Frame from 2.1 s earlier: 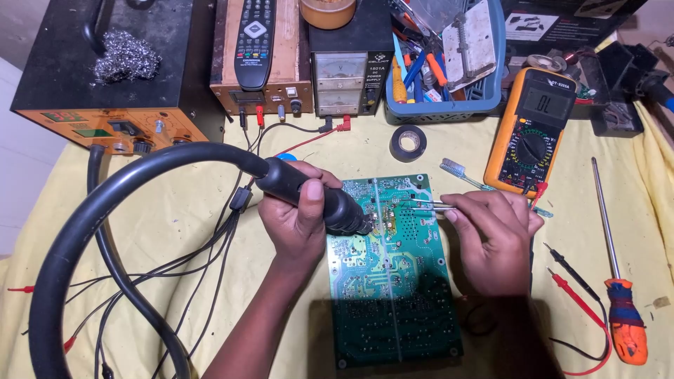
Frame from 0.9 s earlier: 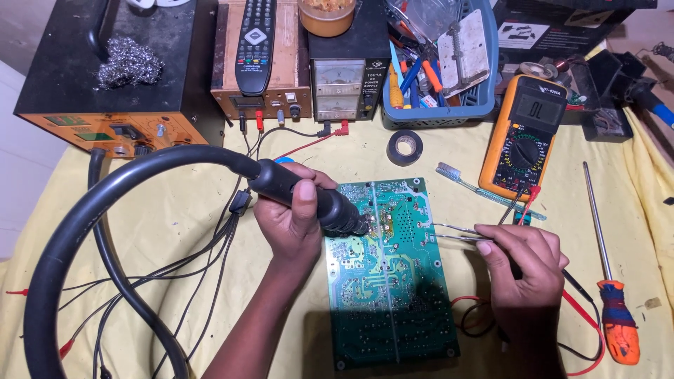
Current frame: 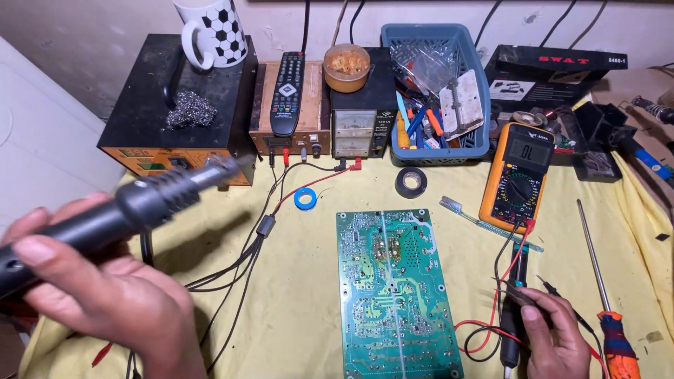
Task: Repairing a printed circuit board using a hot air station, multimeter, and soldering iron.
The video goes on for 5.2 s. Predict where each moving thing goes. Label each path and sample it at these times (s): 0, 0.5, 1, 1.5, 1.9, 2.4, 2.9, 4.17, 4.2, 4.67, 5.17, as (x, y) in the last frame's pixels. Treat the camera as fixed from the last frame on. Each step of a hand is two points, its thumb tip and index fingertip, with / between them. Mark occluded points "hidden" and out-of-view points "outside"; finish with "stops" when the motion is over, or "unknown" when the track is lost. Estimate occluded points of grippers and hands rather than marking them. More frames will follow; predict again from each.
black hot air gun handpiece: (111, 219) (51, 95) (120, 60) (142, 64) (143, 65) (149, 65) (152, 66) (153, 73) stops
metal tweezers: (521, 298) (526, 305) (521, 305) (516, 304) (515, 304) (522, 308) (515, 309) (515, 312) (515, 312) (521, 314) (539, 321)
left hand: (29, 250)/(42, 222) outside/(13, 122) (51, 69)/(86, 80) (85, 69)/(136, 78) (87, 68)/(147, 79) (108, 95)/(141, 86) (122, 90)/(148, 81) (166, 180)/(131, 134) (165, 181)/(131, 134) (161, 186)/(132, 132) (140, 183)/(110, 143)
right hand: (526, 308)/(525, 291) (530, 315)/(530, 300) (525, 316)/(524, 302) (523, 316)/(520, 301) (522, 315)/(519, 302) (528, 320)/(525, 304) (523, 318)/(521, 303) (519, 319)/(515, 305) (519, 319)/(515, 305) (523, 318)/(517, 305) (544, 331)/(540, 315)

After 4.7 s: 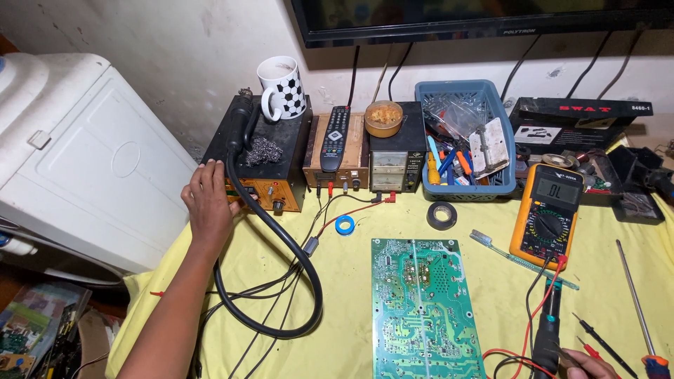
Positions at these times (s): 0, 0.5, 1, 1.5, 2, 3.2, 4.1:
metal tweezers: (566, 358) (582, 362) (595, 354) (583, 317) (597, 309) (584, 307) (584, 307)
left hand: (233, 205)/(221, 163) (223, 200)/(208, 170) (329, 344)/(340, 336) (379, 274)/(363, 249) (369, 238)/(376, 231) (376, 236)/(383, 234) (378, 236)/(385, 237)
right hand: (568, 362)/(562, 348) (586, 372)/(584, 356) (596, 366)/(607, 347) (586, 330)/(587, 310) (605, 325)/(606, 307) outside/(536, 363) outside/(602, 371)

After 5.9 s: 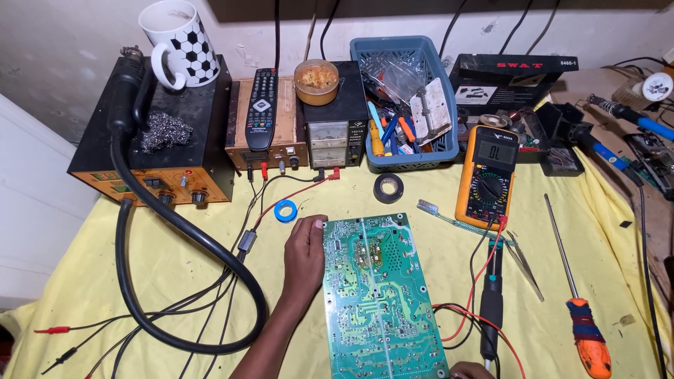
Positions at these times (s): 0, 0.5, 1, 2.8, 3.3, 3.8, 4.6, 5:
red multimeter probe: hidden (469, 374) (489, 351) (436, 367) outside (326, 314) (329, 309) (330, 309)
black multimeter probe: hidden (467, 364) (490, 329) (447, 362) (446, 355) (464, 313) (390, 298) (386, 296)
left hand: (317, 223)/(328, 219) (314, 224)/(326, 223) (309, 252)/(308, 241) outside/(446, 371) outside/(409, 351) (337, 312)/(335, 292) (342, 307)/(343, 291) (343, 306)/(342, 290)

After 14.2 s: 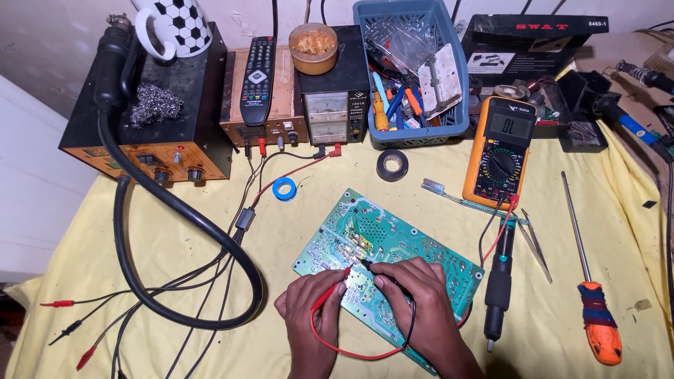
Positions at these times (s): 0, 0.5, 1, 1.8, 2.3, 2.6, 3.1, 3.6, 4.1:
green printed circuit board: (388, 270) (388, 270) (388, 270) (388, 270) (388, 270) (388, 270) (389, 271) (387, 241) (390, 244)
red multimeter probe: (331, 290) (332, 289) (330, 257) (318, 262) (349, 330) (374, 361) (379, 347) (382, 316) (321, 269)
black multimeter probe: (386, 277) (387, 276) (392, 271) (564, 368) (488, 373) (489, 343) (488, 316) (480, 277) (487, 266)
left hand: (342, 287)/(347, 274) (343, 287)/(347, 272) (339, 254)/(344, 245) (327, 266)/(334, 241) (359, 335)/(361, 298) (383, 368)/(388, 345) (358, 346)/(377, 319) (369, 311)/(386, 290) (329, 270)/(336, 245)
right hand: (377, 281)/(370, 267) (377, 282)/(370, 268) (385, 279)/(377, 261) (543, 334)/(535, 323) (483, 352)/(464, 342) (488, 317)/(471, 315) (481, 299)/(472, 297) (470, 270)/(466, 264) (486, 257)/(470, 234)

